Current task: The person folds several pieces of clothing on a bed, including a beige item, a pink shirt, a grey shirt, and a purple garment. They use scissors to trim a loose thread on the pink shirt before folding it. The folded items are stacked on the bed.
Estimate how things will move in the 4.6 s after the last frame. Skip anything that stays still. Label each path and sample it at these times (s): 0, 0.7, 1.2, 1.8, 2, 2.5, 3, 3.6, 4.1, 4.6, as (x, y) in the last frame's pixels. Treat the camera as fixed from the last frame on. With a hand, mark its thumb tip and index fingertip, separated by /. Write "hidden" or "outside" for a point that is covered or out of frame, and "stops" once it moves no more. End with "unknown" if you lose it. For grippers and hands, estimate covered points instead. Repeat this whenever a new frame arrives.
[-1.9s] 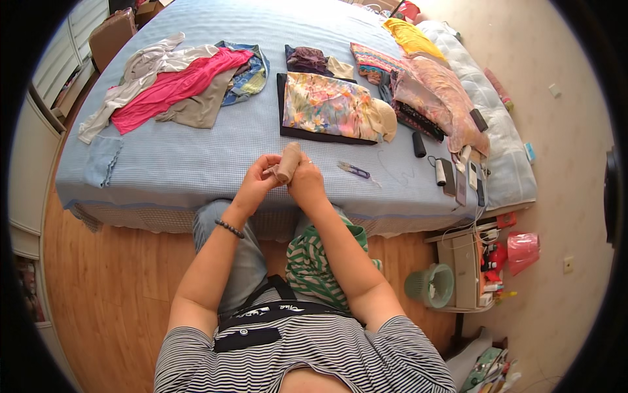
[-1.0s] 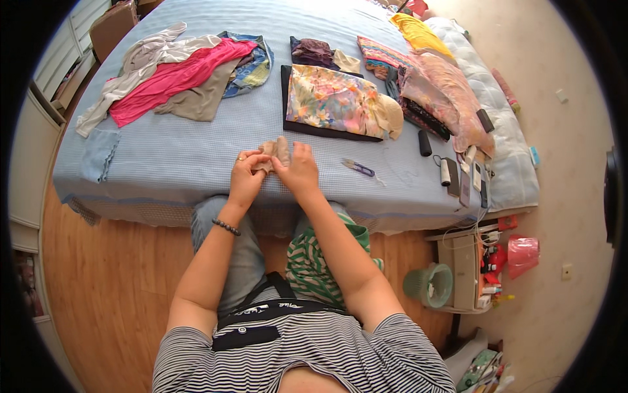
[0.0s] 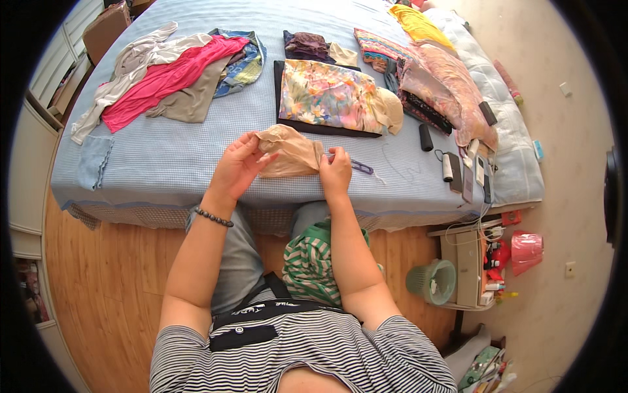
beige stocking: (289, 152) (273, 154) (252, 161) (267, 166) (272, 167) (272, 168) (279, 162) (267, 170) stops
left hand: (255, 137)/(264, 138) (238, 158)/(238, 158) (215, 162)/(217, 163) (218, 157)/(221, 155) (232, 163)/(226, 153) (215, 162)/(224, 157) (229, 147)/(226, 136) (215, 160)/(211, 147) (219, 161)/(214, 166) (216, 164)/(210, 157)
right hand: (325, 155)/(330, 153) (327, 161)/(330, 162) (285, 162)/(289, 157) (321, 171)/(322, 167) (318, 165)/(320, 164) (320, 162)/(323, 150) (339, 149)/(342, 146) (317, 162)/(317, 164) (319, 160)/(321, 162) (319, 159)/(324, 160)

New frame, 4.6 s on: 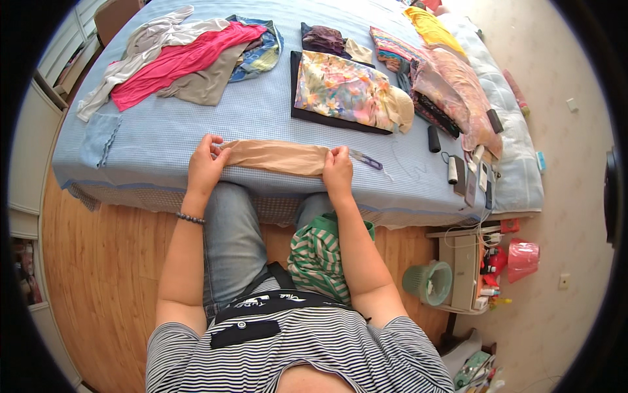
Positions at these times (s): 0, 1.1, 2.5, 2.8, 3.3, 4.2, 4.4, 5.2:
beige stocking: (276, 157) (279, 146) (258, 134) (258, 134) (254, 126) (255, 131) (257, 129) (257, 125)
left hand: (226, 149)/(220, 141) (235, 114)/(228, 113) (270, 186)/(277, 169) (266, 177)/(268, 170) (266, 170)/(265, 158) (258, 160)/(256, 156) (264, 160)/(261, 154) (260, 148)/(256, 143)
right hand: (330, 151)/(334, 153) (319, 154)/(321, 149) (282, 174)/(285, 162) (284, 172)/(280, 159) (273, 157)/(280, 147) (268, 162)/(270, 155) (268, 153)/(271, 151) (268, 148)/(271, 143)

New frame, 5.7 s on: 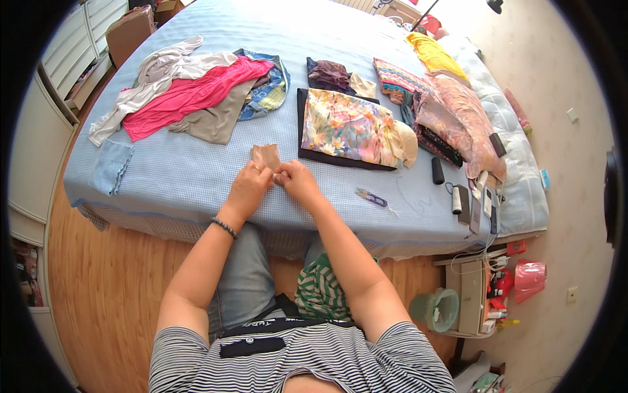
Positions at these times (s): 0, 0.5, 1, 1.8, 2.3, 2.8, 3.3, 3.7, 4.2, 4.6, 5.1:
beige stocking: (267, 159) (266, 156) (270, 153) (282, 204) (285, 213) (285, 215) (286, 221) (287, 236) (287, 214) (362, 187) (398, 181)
left hand: (272, 179)/(267, 176) (269, 171)/(264, 167) (260, 148)/(257, 143) (283, 207)/(277, 193) (280, 210)/(278, 200) (278, 211)/(277, 207) (266, 211)/(270, 210) (273, 200)/(274, 204) (283, 208)/(286, 200) (282, 207)/(284, 200) (233, 172)/(232, 165)
right hand: (278, 178)/(280, 171) (276, 164)/(277, 163) (273, 162)/(284, 155) (288, 199)/(290, 194) (289, 205)/(288, 202) (284, 210)/(285, 202) (298, 207)/(295, 199) (286, 224)/(275, 222) (296, 211)/(304, 200) (361, 189)/(357, 186) (407, 173)/(412, 167)

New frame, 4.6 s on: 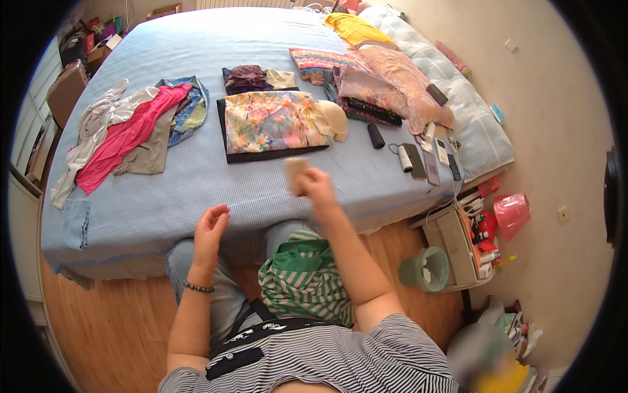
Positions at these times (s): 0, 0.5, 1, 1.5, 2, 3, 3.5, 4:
beige stocking: (295, 174) (335, 158) (365, 146) stops
pink shirt: (129, 134) (129, 134) (129, 132) (120, 140) (176, 269) (164, 304) (221, 292) (190, 306)
left hand: (225, 214)/(226, 207) (177, 195)/(176, 189) (147, 134)/(148, 135) (146, 151)/(151, 147) (181, 279)/(179, 272) (136, 339)/(143, 338) (171, 322)/(188, 318) (127, 341)/(137, 319)
right hand: (298, 176)/(295, 175) (347, 148)/(350, 141) (228, 197)/(226, 194) (216, 199)/(211, 201) (211, 250)/(205, 244) (332, 227)/(317, 218) (244, 264)/(242, 259) (260, 227)/(246, 230)

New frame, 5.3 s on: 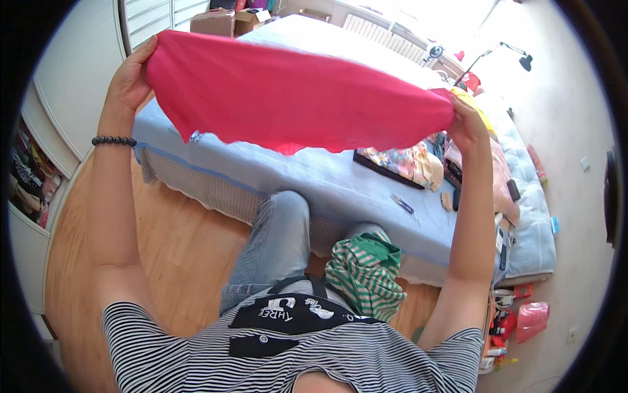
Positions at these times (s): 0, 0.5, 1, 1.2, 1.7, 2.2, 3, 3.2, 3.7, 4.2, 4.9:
pink shirt: (297, 98) (294, 138) (302, 161) (301, 162) (304, 159) (304, 161) (303, 160) (302, 159) (301, 158) (300, 157) (305, 157)
purple-handled thread scissors: (403, 204) (403, 204) (403, 204) (403, 204) (403, 204) (399, 206) (305, 158) (302, 157) (308, 160) (321, 171) (340, 189)
left hand: (153, 38)/(166, 38) (189, 70)/(196, 70) (243, 155)/(239, 140) (242, 157)/(239, 142) (299, 161)/(300, 154) (295, 153)/(295, 158) (293, 153)/(295, 156) (293, 154)/(295, 157) (292, 152)/(294, 156) (292, 152)/(294, 156) (318, 191)/(318, 191)
right hand: (457, 92)/(448, 89) (420, 100)/(419, 95) (359, 177)/(364, 162) (358, 184)/(362, 169) (327, 176)/(329, 166) (404, 213)/(407, 207) (307, 165)/(311, 155) (304, 164)/(308, 156) (309, 165)/(314, 160) (301, 168)/(303, 163) (323, 191)/(324, 195)

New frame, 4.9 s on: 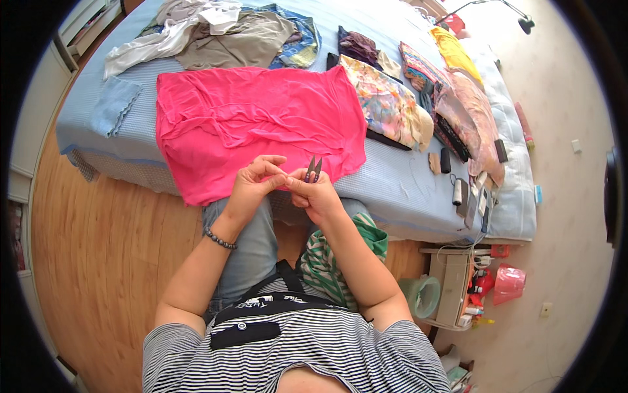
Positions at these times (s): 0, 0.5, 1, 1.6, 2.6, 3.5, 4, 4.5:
pink shirt: (260, 128) (275, 123) (276, 124) (263, 127) stops
purple-handled thread scissors: (313, 172) (441, 183) (424, 191) (337, 144) (299, 118) (303, 138) (279, 167) (277, 161)
left hand: (283, 176)/(283, 174) (270, 125)/(272, 117) (267, 117)/(268, 116) (263, 111)/(265, 117) (271, 127)/(274, 119) (272, 139)/(273, 142) (265, 134)/(268, 136) (266, 135)/(269, 140)
right hand: (289, 175)/(291, 179) (425, 179)/(423, 182) (410, 193)/(413, 190) (319, 146)/(322, 137) (284, 125)/(286, 127) (285, 144)/(288, 149) (280, 156)/(269, 168) (277, 143)/(268, 158)

